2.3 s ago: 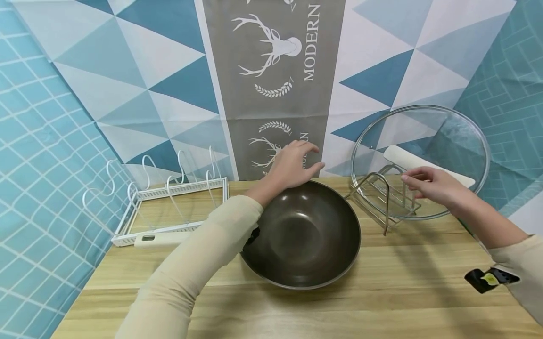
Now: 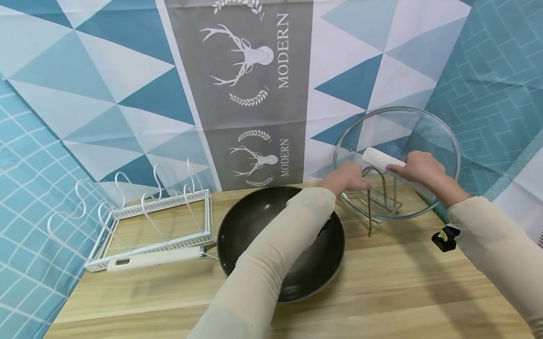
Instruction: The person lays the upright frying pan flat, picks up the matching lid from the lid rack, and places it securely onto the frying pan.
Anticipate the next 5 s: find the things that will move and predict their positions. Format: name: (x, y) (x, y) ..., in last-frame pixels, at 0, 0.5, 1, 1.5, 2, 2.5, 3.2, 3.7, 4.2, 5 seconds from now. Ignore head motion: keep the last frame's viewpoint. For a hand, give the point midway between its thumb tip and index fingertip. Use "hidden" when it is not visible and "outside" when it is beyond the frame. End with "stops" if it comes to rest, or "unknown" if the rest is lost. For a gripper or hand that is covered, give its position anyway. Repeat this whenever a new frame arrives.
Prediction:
left hand: (363, 186) (364, 183) (362, 181) (363, 182) (362, 180) (362, 180) (362, 180) (362, 179) (361, 184) (344, 192)
right hand: (396, 171) (395, 171) (392, 177) (387, 175) (386, 177) (386, 177) (386, 179) (387, 180) (390, 179) (389, 174)

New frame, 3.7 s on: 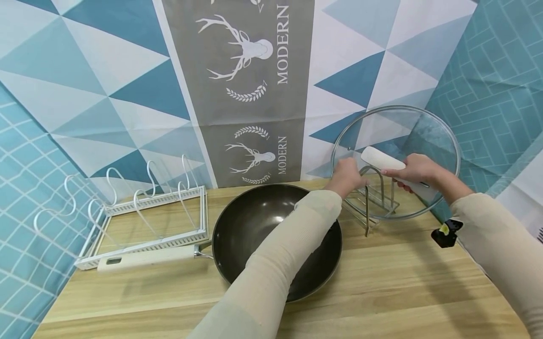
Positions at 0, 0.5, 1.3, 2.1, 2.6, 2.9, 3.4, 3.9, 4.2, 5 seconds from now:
glass pan lid with white handle: (395, 163) (397, 160) (398, 154) (400, 152) (398, 154) (399, 154) (402, 154) (407, 152) (410, 151) (412, 150)
left hand: (361, 179) (360, 184) (343, 193) (332, 201) (330, 209) (324, 211) (315, 217) (305, 222) (304, 223) (288, 226)
right hand: (387, 180) (390, 179) (389, 175) (391, 176) (390, 175) (390, 178) (392, 179) (396, 178) stops

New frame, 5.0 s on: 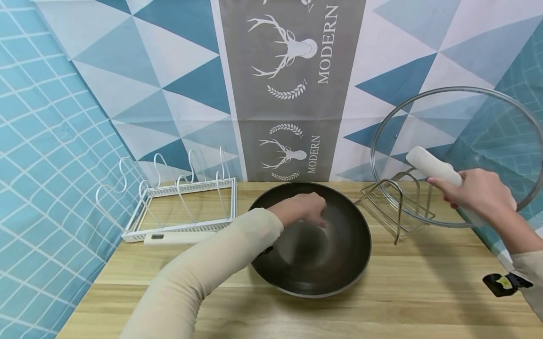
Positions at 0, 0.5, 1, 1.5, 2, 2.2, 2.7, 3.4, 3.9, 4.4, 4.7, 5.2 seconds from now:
glass pan lid with white handle: (459, 157) (461, 156) (461, 153) (464, 150) (467, 147) (467, 146) (468, 140) (466, 134) (470, 131) (473, 129) (476, 123) (474, 117)
left hand: (319, 225) (306, 223) (299, 221) (291, 216) (286, 215) (282, 214) (270, 215) (251, 219) (240, 222) (230, 228) (221, 234) (207, 243)
right hand: (443, 188) (443, 189) (444, 187) (445, 185) (447, 182) (448, 181) (450, 178) (448, 174) (449, 172) (454, 170) (460, 167) (463, 165)

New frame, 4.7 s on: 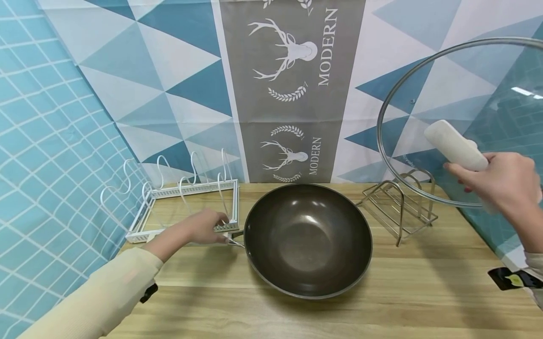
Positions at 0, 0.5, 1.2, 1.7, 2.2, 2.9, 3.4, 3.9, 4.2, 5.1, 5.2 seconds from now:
glass pan lid with white handle: (477, 123) (475, 117) (463, 111) (451, 111) (441, 115) (432, 123) (416, 132) (399, 145) (394, 153) (377, 162) (376, 163)
left hand: (222, 235) (209, 244) stops
right hand: (461, 168) (464, 166) (456, 160) (444, 160) (439, 157) (440, 157) (429, 157) (414, 167) (411, 173) (394, 174) (393, 173)

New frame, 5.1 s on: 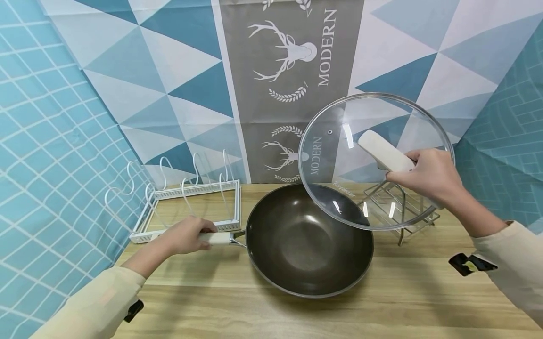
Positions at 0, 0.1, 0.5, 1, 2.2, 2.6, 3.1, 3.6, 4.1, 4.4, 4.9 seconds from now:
glass pan lid with white handle: (377, 161) (376, 162) (369, 170) (363, 174) (347, 185) (341, 191) (339, 196) (336, 199) (333, 201) (331, 204) (327, 205)
right hand: (394, 173) (393, 172) (388, 178) (380, 176) (364, 181) (359, 187) (356, 190) (353, 191) (348, 193) (346, 194) (343, 195)

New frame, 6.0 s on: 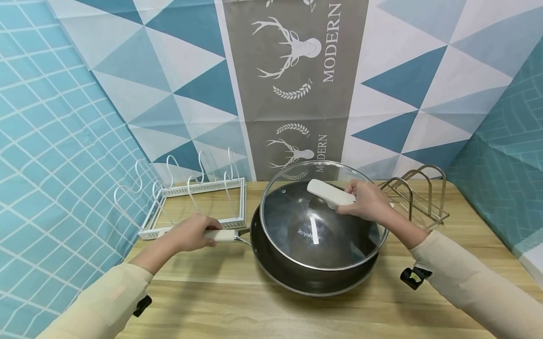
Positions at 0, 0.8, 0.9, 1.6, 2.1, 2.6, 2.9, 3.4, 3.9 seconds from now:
glass pan lid with white handle: (324, 215) (320, 224) (320, 225) (316, 232) (316, 234) stops
right hand: (341, 204) (336, 213) (336, 213) (332, 220) (332, 222) stops

